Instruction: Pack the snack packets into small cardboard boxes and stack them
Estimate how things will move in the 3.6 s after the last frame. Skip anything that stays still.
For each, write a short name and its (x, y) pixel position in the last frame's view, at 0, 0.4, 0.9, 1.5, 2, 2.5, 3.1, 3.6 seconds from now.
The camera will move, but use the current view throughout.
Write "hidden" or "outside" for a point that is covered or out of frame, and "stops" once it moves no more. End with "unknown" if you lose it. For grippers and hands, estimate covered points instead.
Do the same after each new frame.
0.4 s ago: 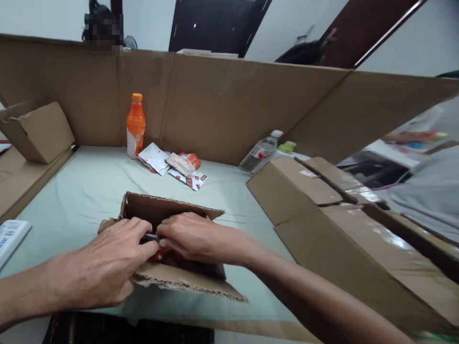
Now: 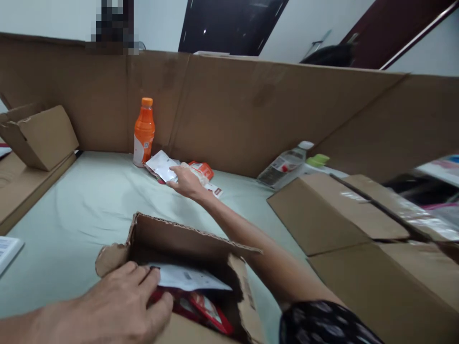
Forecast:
white and brown snack packet: (161, 165) (162, 164) (165, 180) (179, 260) (163, 250) (166, 248) (183, 242) (183, 242)
white and brown snack packet: (214, 191) (214, 191) (214, 191) (214, 191) (214, 191) (214, 191) (201, 186) (334, 180)

